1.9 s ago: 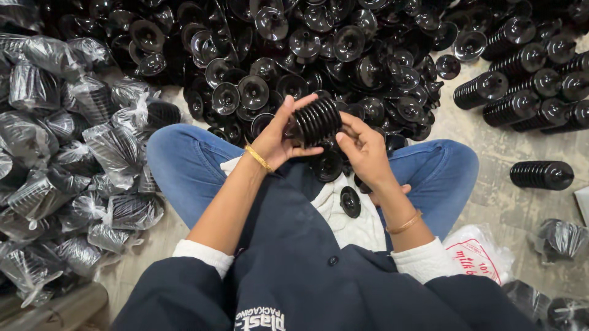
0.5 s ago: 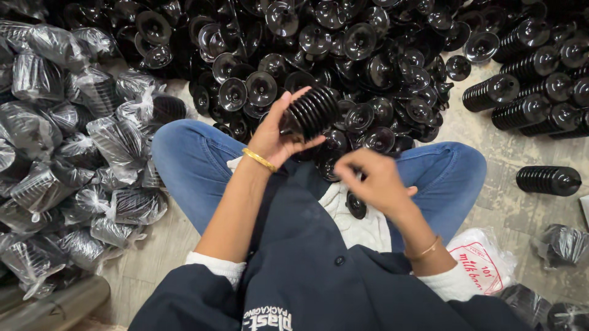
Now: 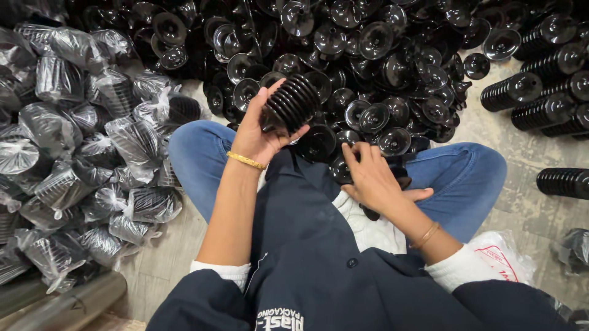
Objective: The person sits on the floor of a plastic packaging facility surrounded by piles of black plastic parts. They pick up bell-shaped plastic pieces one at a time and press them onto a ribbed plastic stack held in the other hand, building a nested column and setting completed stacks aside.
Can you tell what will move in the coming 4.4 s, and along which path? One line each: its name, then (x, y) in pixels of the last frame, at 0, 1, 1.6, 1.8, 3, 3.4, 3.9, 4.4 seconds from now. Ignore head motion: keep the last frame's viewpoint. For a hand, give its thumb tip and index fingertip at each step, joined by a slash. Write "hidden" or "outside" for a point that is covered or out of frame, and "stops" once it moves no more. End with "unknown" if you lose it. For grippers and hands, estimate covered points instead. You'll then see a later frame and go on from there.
ribbed stack of black plastic pieces: (291, 104) (300, 111) (313, 118) (317, 119) (536, 105) (567, 104) (560, 104) (560, 104)
black bell-shaped plastic piece: (350, 165) (366, 142) (332, 105) (334, 107) hidden hidden hidden hidden
left hand: (261, 90)/(285, 81) (272, 95)/(298, 88) (279, 97)/(313, 94) (283, 101)/(316, 97) (318, 127)/(313, 99) (318, 132)/(312, 103) stops
right hand: (344, 190)/(346, 143) (360, 157)/(368, 118) (347, 125)/(336, 103) (356, 138)/(338, 108) (527, 85)/(549, 98) (527, 84)/(545, 88) (508, 41)/(552, 7) (427, 56)/(464, 30)

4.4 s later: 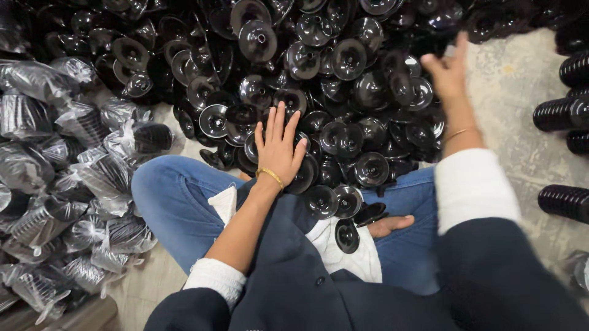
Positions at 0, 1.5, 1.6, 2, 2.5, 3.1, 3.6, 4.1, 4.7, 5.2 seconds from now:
black bell-shaped plastic piece: hidden hidden hidden hidden hidden hidden hidden (379, 139) (377, 143) (389, 131)
left hand: (304, 142)/(295, 111) (267, 89)/(252, 74) (266, 93)/(251, 77) (313, 88)/(307, 80) (289, 118)/(278, 80) (275, 103)/(269, 75) (320, 73)/(318, 69) (278, 65)/(277, 63) (285, 84)/(285, 66) (321, 129)/(317, 102)
right hand: (421, 53)/(464, 20) (361, 122)/(380, 122) (362, 121)/(370, 113) (346, 125)/(353, 101) (362, 90)/(359, 71) (371, 55)/(379, 38) (359, 128)/(372, 89) (372, 156)/(385, 115) (379, 165)/(374, 118) (384, 141)/(392, 111)

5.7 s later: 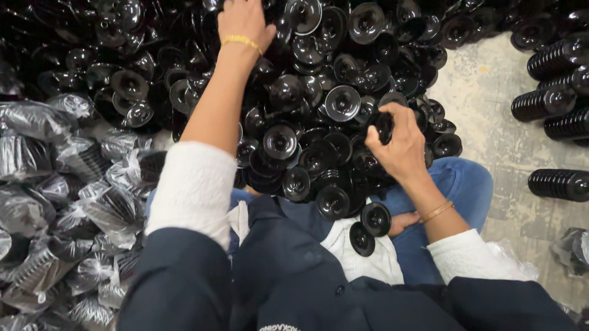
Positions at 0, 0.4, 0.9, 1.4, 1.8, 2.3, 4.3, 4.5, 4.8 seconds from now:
black bell-shaped plastic piece: (381, 127) (368, 131) hidden hidden hidden hidden hidden hidden hidden
black bell-shaped plastic piece: hidden (231, 55) (229, 81) hidden hidden hidden hidden hidden hidden
left hand: (273, 24)/(257, 4) (247, 72)/(222, 32) (249, 87)/(225, 61) (262, 67)/(262, 56) (304, 130)/(291, 121) (189, 12)/(189, 8) (212, 77)/(214, 68) (210, 84)/(209, 73) (249, 98)/(238, 74)
right hand: (371, 130)/(386, 109) (361, 132)/(367, 115) (389, 81)/(387, 65) (387, 101)/(401, 95) (385, 118)/(402, 79) (323, 142)/(338, 100) unknown

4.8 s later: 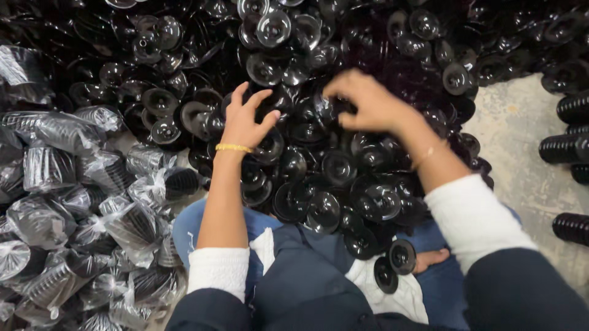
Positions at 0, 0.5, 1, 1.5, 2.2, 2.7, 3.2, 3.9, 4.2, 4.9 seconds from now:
left hand: (275, 117)/(266, 93) (262, 116)/(253, 100) (248, 118)/(240, 99) (273, 120)/(265, 101) (351, 61)/(360, 47) (373, 70)/(379, 41) (291, 100)/(285, 76) (283, 116)/(271, 99) (301, 113)/(286, 83) (243, 91)/(235, 63)
right hand: (343, 121)/(327, 89) (404, 134)/(412, 126) (430, 135)/(436, 137) (392, 130)/(379, 125) (383, 105)/(399, 90) (441, 99)/(448, 83) (391, 78)/(413, 53) (382, 110)/(391, 81) (392, 115)/(400, 84) (375, 173)/(385, 148)

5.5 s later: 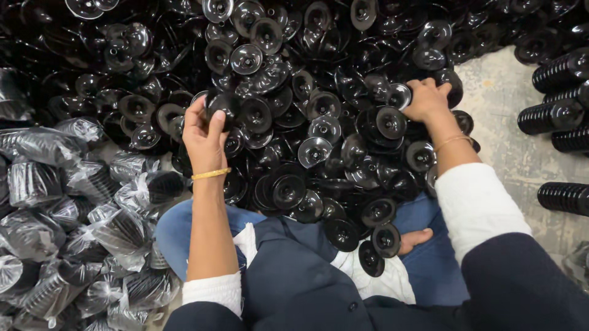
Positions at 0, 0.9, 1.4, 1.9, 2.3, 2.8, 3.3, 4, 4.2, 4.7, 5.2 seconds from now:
black bell-shaped plastic piece: (219, 108) (238, 103) (253, 102) hidden hidden hidden hidden hidden hidden hidden hidden
left hand: (220, 113)/(207, 98) (255, 111)/(234, 82) (271, 108)/(252, 82) (282, 114)/(286, 102) (275, 114)/(264, 94) (286, 116)/(284, 103) (287, 143)/(282, 124) (253, 110)/(235, 86) (245, 107)/(220, 90) (241, 132)/(219, 111) (290, 152)/(283, 130)
right hand: (396, 108)/(407, 83) (361, 179)/(371, 131) (413, 110)/(408, 91) (399, 118)/(419, 86) (405, 119)/(414, 95) (369, 131)/(371, 113) (437, 110)/(439, 100) (339, 146)/(332, 110) (342, 164)/(327, 144) (388, 162)/(400, 113) (356, 121)/(364, 102)

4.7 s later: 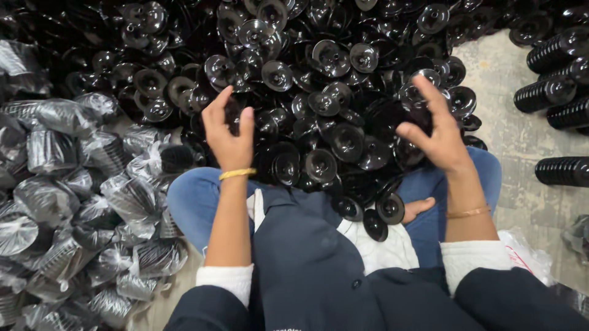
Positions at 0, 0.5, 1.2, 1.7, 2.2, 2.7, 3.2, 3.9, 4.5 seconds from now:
black bell-shaped plastic piece: hidden hidden hidden hidden (386, 180) (415, 123) hidden hidden hidden
left hand: (250, 109)/(229, 88) (295, 134)/(288, 111) (296, 115)/(296, 98) (307, 136)/(306, 99) (262, 104)/(239, 76) (346, 170)/(338, 163) (341, 171)/(334, 162) (253, 95)/(231, 79) (250, 98)/(221, 75)
right hand: (390, 137)/(401, 88) (359, 103)/(366, 84) (380, 159)/(389, 123) (420, 128)/(442, 104) (373, 192)/(394, 154) (400, 137)/(420, 106) (371, 184)/(366, 171) (375, 186)/(387, 178) (393, 125)/(401, 96)

